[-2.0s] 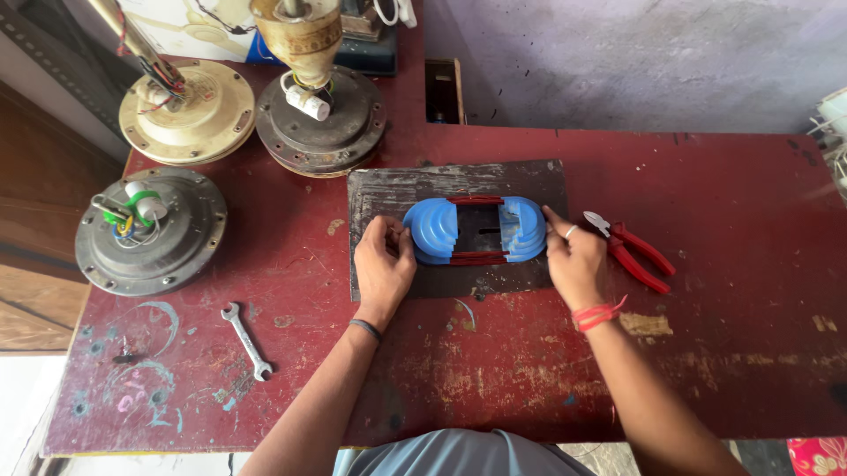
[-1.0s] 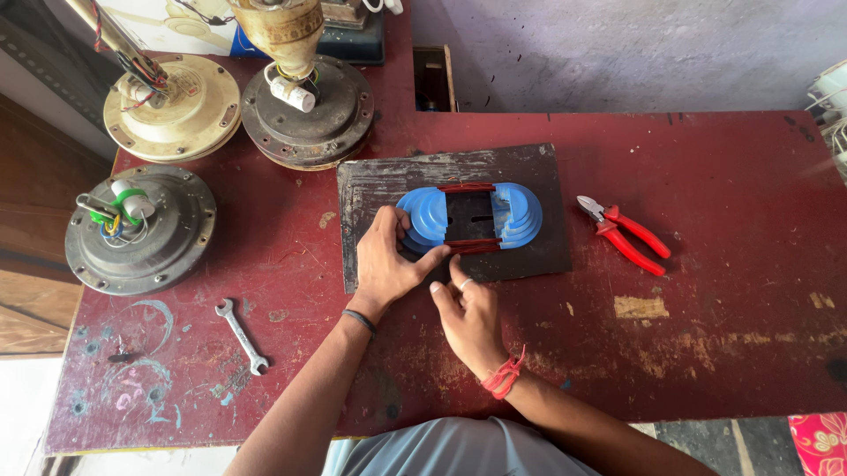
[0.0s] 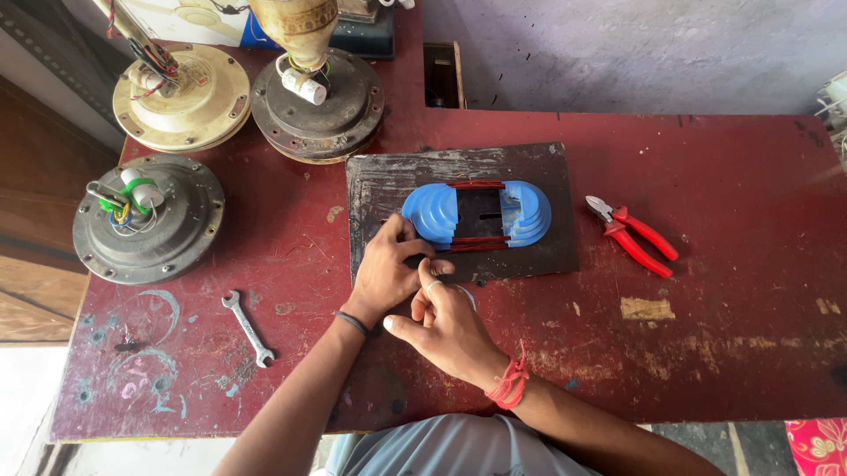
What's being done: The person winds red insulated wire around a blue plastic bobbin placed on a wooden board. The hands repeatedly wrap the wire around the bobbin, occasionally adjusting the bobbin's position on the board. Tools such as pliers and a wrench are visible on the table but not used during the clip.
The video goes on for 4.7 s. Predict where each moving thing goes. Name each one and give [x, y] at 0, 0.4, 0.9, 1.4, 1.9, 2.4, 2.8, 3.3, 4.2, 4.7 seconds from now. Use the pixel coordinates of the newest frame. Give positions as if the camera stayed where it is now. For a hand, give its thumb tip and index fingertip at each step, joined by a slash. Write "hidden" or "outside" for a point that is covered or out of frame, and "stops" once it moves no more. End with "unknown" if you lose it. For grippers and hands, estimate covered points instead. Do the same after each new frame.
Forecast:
left hand: [449, 270]/[431, 255] [436, 252]/[415, 250] [419, 244]/[405, 239] [413, 235]/[404, 216] [407, 226]/[407, 212] [442, 250]/[413, 205] [441, 251]/[413, 205] [440, 250]/[411, 203] [448, 275]/[425, 249] [445, 253]/[402, 213]
right hand: [392, 323]/[426, 257] [417, 321]/[432, 272] [511, 237]/[491, 245] [465, 135]/[469, 129] [479, 159]/[494, 154] [541, 184]/[537, 178] [551, 228]/[551, 214] [479, 272]/[489, 250] [392, 313]/[407, 266] [410, 315]/[419, 275]

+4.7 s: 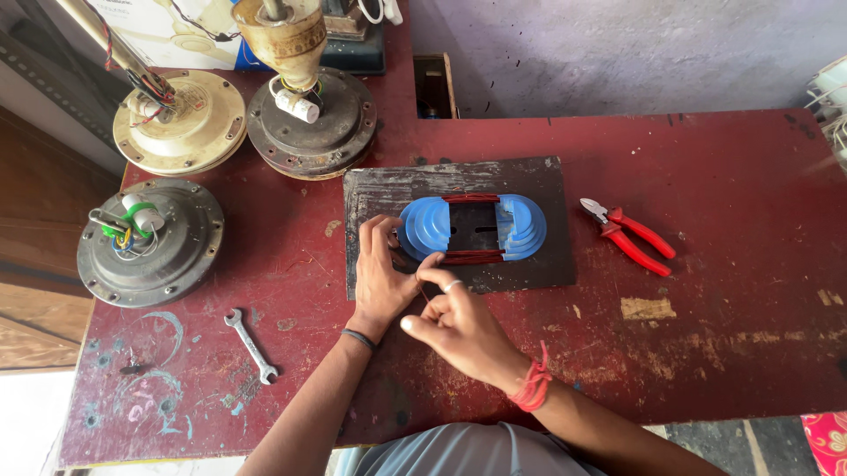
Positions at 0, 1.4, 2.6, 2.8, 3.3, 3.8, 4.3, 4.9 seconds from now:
left hand: [442, 259]/[397, 221] [406, 239]/[398, 243] [432, 259]/[407, 208] [432, 259]/[407, 207] [448, 261]/[408, 205] [448, 260]/[408, 204] [412, 260]/[413, 228] [432, 293]/[439, 277]
right hand: [409, 322]/[417, 282] [421, 178]/[429, 172] [510, 188]/[510, 191] [490, 172]/[491, 168] [514, 187]/[509, 181] [537, 249]/[538, 233] [451, 296]/[476, 256] [418, 332]/[424, 289]

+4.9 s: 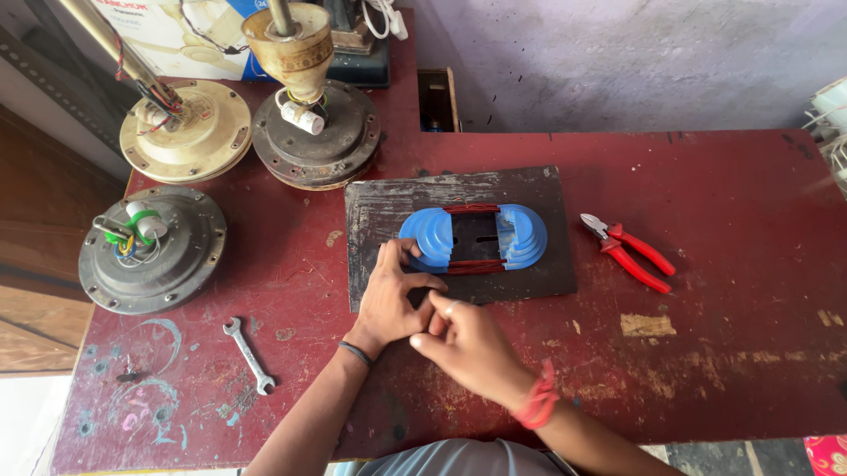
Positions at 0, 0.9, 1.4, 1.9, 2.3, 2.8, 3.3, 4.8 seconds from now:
left hand: [433, 303]/[440, 287] [426, 261]/[427, 268] [414, 247]/[419, 264] [400, 235]/[403, 257] [404, 234]/[376, 255] [402, 240]/[386, 261] [404, 248]/[391, 266] [438, 275]/[411, 283]
right hand: [418, 342]/[425, 299] [516, 190]/[516, 182] [460, 153]/[460, 146] [461, 182]/[471, 175] [501, 203]/[507, 203] [544, 219]/[540, 216] [513, 281]/[522, 264] [434, 329]/[425, 306]

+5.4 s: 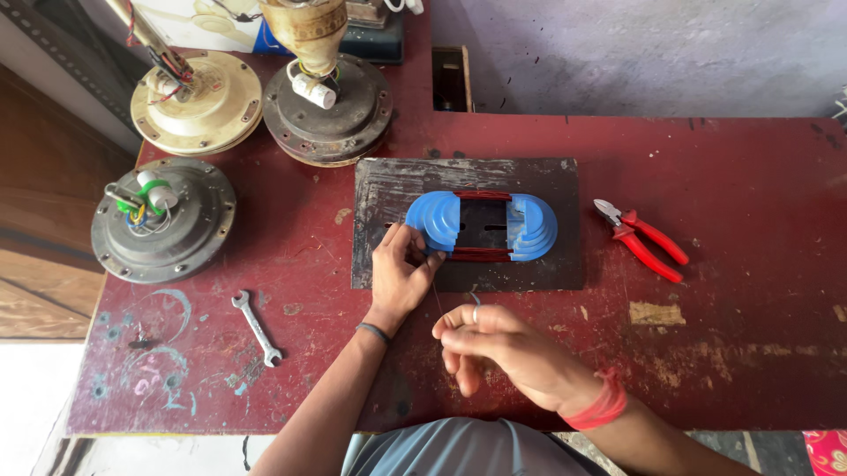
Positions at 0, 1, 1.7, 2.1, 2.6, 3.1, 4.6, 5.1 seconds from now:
red insulated wire: [480, 255] [482, 255] [482, 255] [481, 257] [485, 256] [477, 257] [488, 201] [487, 200]
left hand: [441, 252]/[420, 249] [414, 230]/[412, 224] [420, 222]/[411, 212] [410, 234]/[402, 234] [412, 224]/[403, 229] [429, 252]/[444, 179] [506, 250]/[507, 232] [503, 251]/[506, 249]
right hand: [456, 328]/[445, 338] [485, 147]/[489, 138] [455, 120]/[458, 113] [464, 140]/[469, 133] [531, 188]/[531, 177] [548, 204]/[546, 196] [551, 248]/[557, 235] [550, 248]/[555, 235]

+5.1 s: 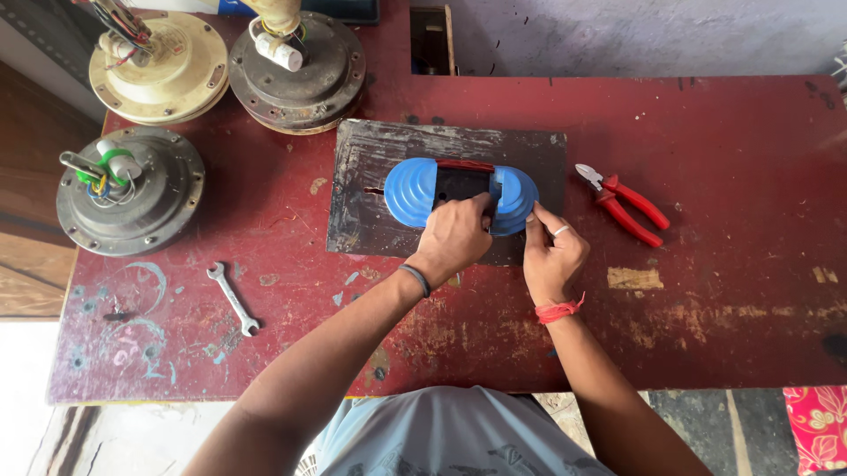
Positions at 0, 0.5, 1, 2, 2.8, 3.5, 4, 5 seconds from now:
red insulated wire: [464, 165] [476, 221] [461, 215] [469, 220] [463, 212] [464, 218] [461, 221] [469, 215]
left hand: [481, 218]/[485, 216] [464, 243]/[467, 228] [379, 246]/[373, 235] [482, 159]/[467, 159] [496, 152]/[480, 165] [453, 105]/[442, 113] [425, 230]/[411, 147] [412, 222]/[411, 196]
right hand: [529, 214]/[534, 201] [531, 210]/[535, 198] [533, 208]/[537, 195] [539, 201]/[544, 190] [534, 200]/[539, 187] [534, 197]/[539, 185] [532, 196]/[533, 182] [468, 245]/[481, 223]

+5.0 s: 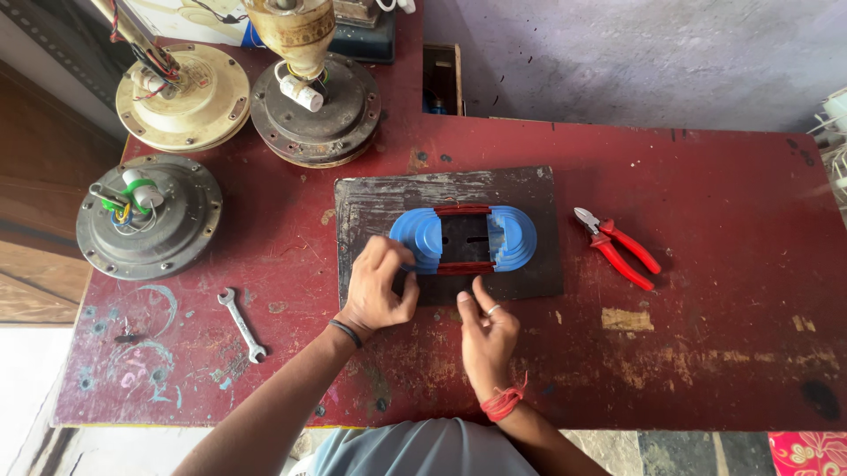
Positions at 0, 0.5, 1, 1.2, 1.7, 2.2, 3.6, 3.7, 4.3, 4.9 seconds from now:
left hand: [411, 277]/[411, 255] [438, 302]/[409, 284] [429, 272]/[392, 258] [423, 271]/[392, 237] [408, 271]/[392, 241] [391, 260]/[391, 242] [381, 237]/[387, 227] [383, 239]/[389, 227] [462, 223]/[459, 211] [481, 215]/[470, 224]
right hand: [462, 297]/[475, 275] [410, 325]/[420, 288] [378, 357]/[397, 303] [429, 332]/[423, 318] [566, 223]/[551, 235] [477, 186]/[482, 185] [511, 207]/[514, 202] [518, 212]/[519, 208] [526, 216]/[527, 217] [527, 214]/[527, 214]

